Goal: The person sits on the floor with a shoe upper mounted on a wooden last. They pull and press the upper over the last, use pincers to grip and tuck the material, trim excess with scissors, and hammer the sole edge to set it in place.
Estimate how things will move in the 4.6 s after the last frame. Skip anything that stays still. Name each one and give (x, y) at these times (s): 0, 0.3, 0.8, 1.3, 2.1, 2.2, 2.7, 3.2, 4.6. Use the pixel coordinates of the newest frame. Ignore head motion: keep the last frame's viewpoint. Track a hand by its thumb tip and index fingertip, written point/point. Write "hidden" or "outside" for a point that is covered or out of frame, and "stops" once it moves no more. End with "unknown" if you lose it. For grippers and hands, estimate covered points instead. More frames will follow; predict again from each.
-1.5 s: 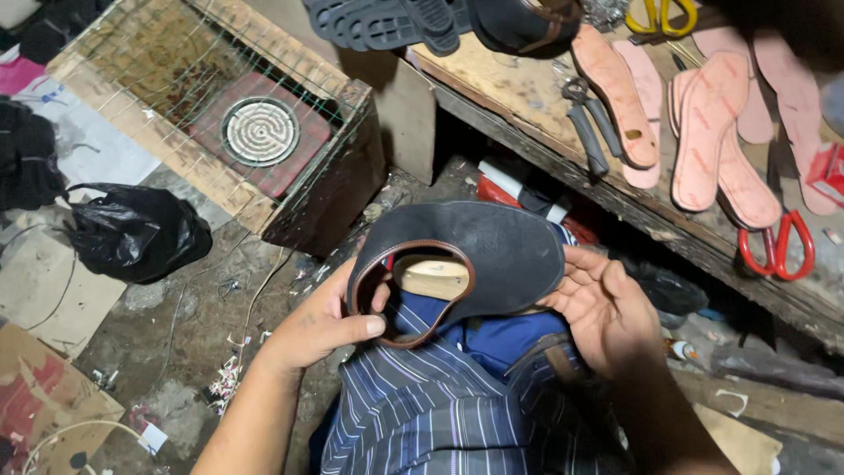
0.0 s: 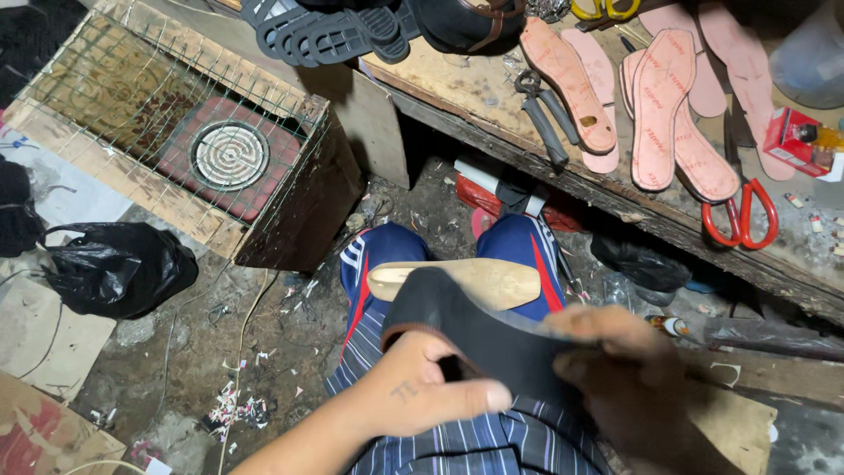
black leather shoe upper: (481, 336) (420, 305) (411, 261) (423, 260) (441, 267) (441, 268) (446, 268) (454, 270) (442, 268)
red-handled scissors: (736, 191) (736, 191) (741, 193) (739, 208) (510, 300) (511, 300) (513, 300) (520, 289) (522, 295)
left hand: (492, 394)/(507, 348) (450, 323)/(466, 296) (428, 282)/(439, 277) (437, 273)/(448, 270) (463, 281)/(468, 292) (462, 283)/(469, 291) (452, 276)/(452, 305) (459, 283)/(475, 306) (443, 284)/(460, 293)
right hand: (570, 357)/(571, 323) (709, 207)/(732, 186) (715, 194)/(753, 195) (708, 240)/(724, 213) (515, 334)/(505, 311) (515, 331)/(506, 313) (524, 328)/(509, 315) (533, 314)/(518, 308) (535, 335)/(510, 312)

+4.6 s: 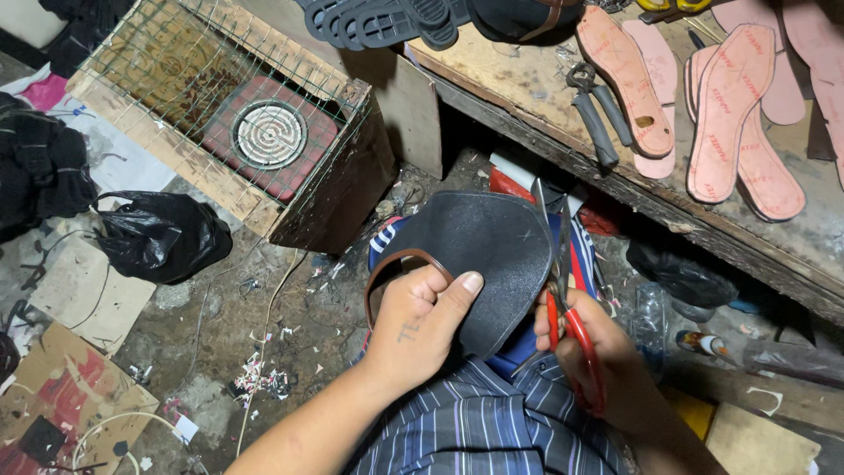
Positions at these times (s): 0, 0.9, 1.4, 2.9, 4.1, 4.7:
black leather shoe upper: (472, 264) (460, 258) (466, 267) (452, 262) (454, 268) (439, 239)
red-handled scissors: (562, 303) (568, 313) (574, 305) (601, 277) (557, 312) (571, 287)
left hand: (474, 281)/(490, 292) (462, 278)/(473, 287) (469, 288)/(453, 309) (454, 262)/(456, 290) (462, 279)/(451, 292) (449, 271)/(440, 273)
right hand: (564, 341)/(539, 315) (582, 325)/(549, 320) (586, 331)/(558, 316) (625, 296)/(598, 290) (572, 358)/(552, 327) (578, 321)/(546, 301)

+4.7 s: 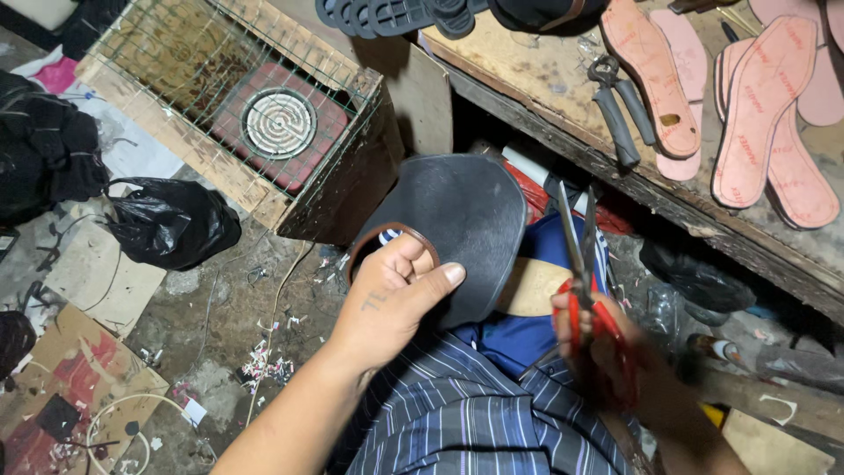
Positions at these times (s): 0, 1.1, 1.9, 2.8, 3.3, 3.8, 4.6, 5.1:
black leather shoe upper: (448, 237) (471, 263) (475, 277) (492, 279) (505, 268) (521, 290) (532, 276) (535, 278)
wooden shoe last: (531, 286) (531, 286) (531, 286) (531, 286) (531, 286) (531, 286) (531, 286) (490, 266)
red-handled scissors: (584, 293) (555, 299) hidden (833, 209) stops
left hand: (458, 271)/(449, 273) (488, 286)/(490, 278) (494, 318)/(496, 308) (405, 298)/(402, 280) (411, 259)/(400, 236) (422, 264)/(409, 253) (432, 253)/(435, 238) (432, 250)/(439, 234)
right hand: (589, 325)/(556, 303) (561, 330)/(538, 323) unknown

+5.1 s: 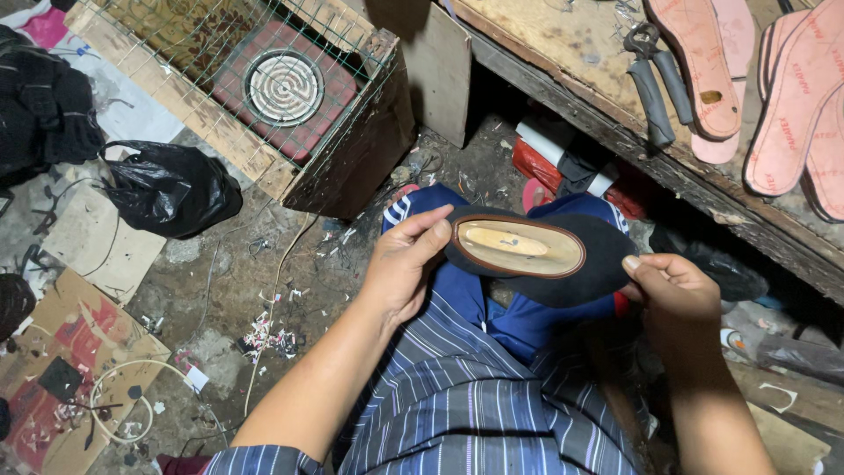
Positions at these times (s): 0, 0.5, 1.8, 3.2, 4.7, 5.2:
black leather shoe upper: (547, 260) (543, 260) (517, 255) (434, 198) (463, 208) (511, 275)
wooden shoe last: (520, 248) (513, 246) (442, 298) (383, 228) (418, 264) (417, 349)
grey-handled pincers: (657, 80) (657, 80) (657, 80) (783, 38) (646, 234) (585, 309)
left hand: (443, 228)/(451, 211) (443, 225)/(449, 218) (561, 286)/(518, 210) (427, 199)/(434, 161) (467, 232)/(479, 168) (522, 294)/(550, 244)
right hand: (635, 264)/(634, 265) (631, 264)/(631, 265) (563, 238)/(574, 241) (715, 81)/(729, 51) (586, 283)/(567, 224) (577, 356)/(570, 339)

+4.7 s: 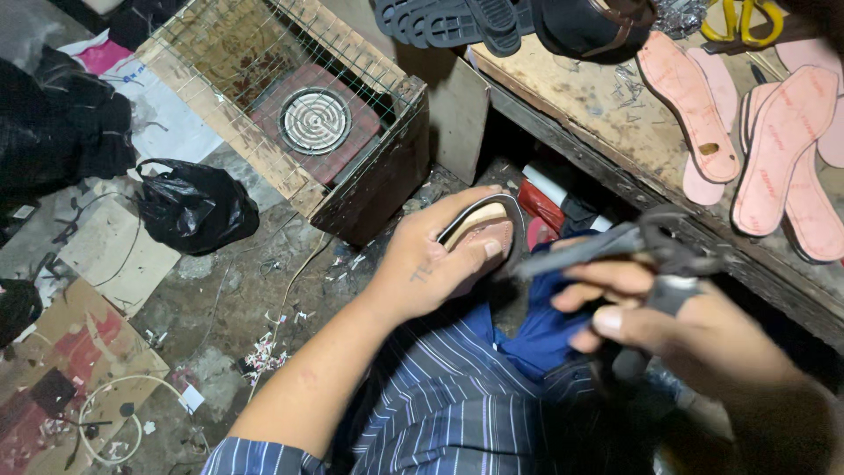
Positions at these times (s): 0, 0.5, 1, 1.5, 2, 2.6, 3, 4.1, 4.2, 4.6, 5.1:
black leather shoe upper: (481, 231) (524, 293) (522, 296) (475, 202) (457, 214) (427, 242) (428, 233) (549, 345) stops
wooden shoe last: (477, 240) (470, 262) (471, 265) (458, 228) (451, 250) (435, 265) (430, 259) (524, 329) (524, 332) (520, 329) (522, 323)
grey-handled pincers: (646, 261) (591, 333) (596, 335) (500, 230) (483, 253) (447, 280) (565, 234) (735, 176) stops
wooden-handled hammer: hidden hidden hidden hidden hidden hidden hidden (775, 372) (714, 338) (661, 336) (719, 381)
left hand: (485, 252)/(497, 196) (533, 312)/(561, 266) (544, 323)/(567, 274) (471, 205)/(476, 174) (442, 220)/(451, 186) (415, 239)/(409, 222) (404, 227)/(395, 205) (586, 291)/(591, 266) (589, 292)/(593, 270) (582, 288)/(587, 276) (566, 294)/(591, 275)
right hand: (592, 305)/(574, 252) (583, 378)/(575, 363) (577, 359)/(592, 363) (483, 233)/(509, 221) (489, 283)/(507, 265) (461, 313)/(472, 289) (563, 257)/(583, 232) (660, 414)/(659, 387) (645, 391)/(660, 387) (623, 376)/(632, 361) (642, 360)/(657, 350)

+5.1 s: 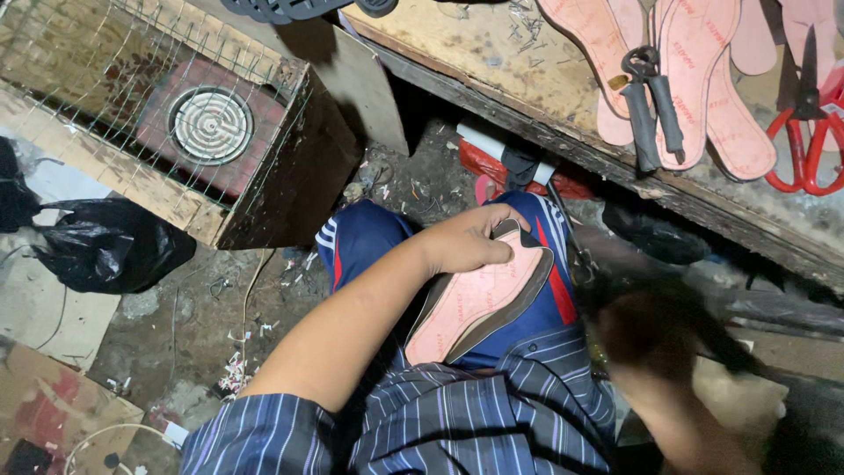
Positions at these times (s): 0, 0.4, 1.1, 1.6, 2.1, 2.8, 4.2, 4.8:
black leather shoe upper: (498, 310) (497, 306) (476, 260) (470, 263) (470, 254) (472, 240) (460, 223) (447, 252)
wooden shoe last: (475, 296) (474, 293) (462, 254) (461, 263) (507, 279) (471, 299) (447, 224) (433, 236)
grey-handled pincers: (650, 106) (650, 106) (650, 106) (650, 106) (650, 106) (650, 106) (647, 88) (559, 275)
wooden-handled hammer: (659, 323) (596, 281) (811, 146) (812, 162) stops
left hand: (512, 257)/(534, 232) (509, 251)/(524, 226) (473, 279)/(454, 217) (460, 236)/(442, 214) (430, 219)/(454, 211) (426, 241)/(444, 233) (493, 248)/(479, 192) (483, 269)/(484, 237)
right hand: (593, 309)/(607, 294) (576, 299)/(599, 296) (724, 186)/(749, 172) (492, 283)/(490, 256) (497, 323)/(508, 310) (526, 240)/(526, 231) (610, 134)/(673, 74) (553, 276)/(541, 256)

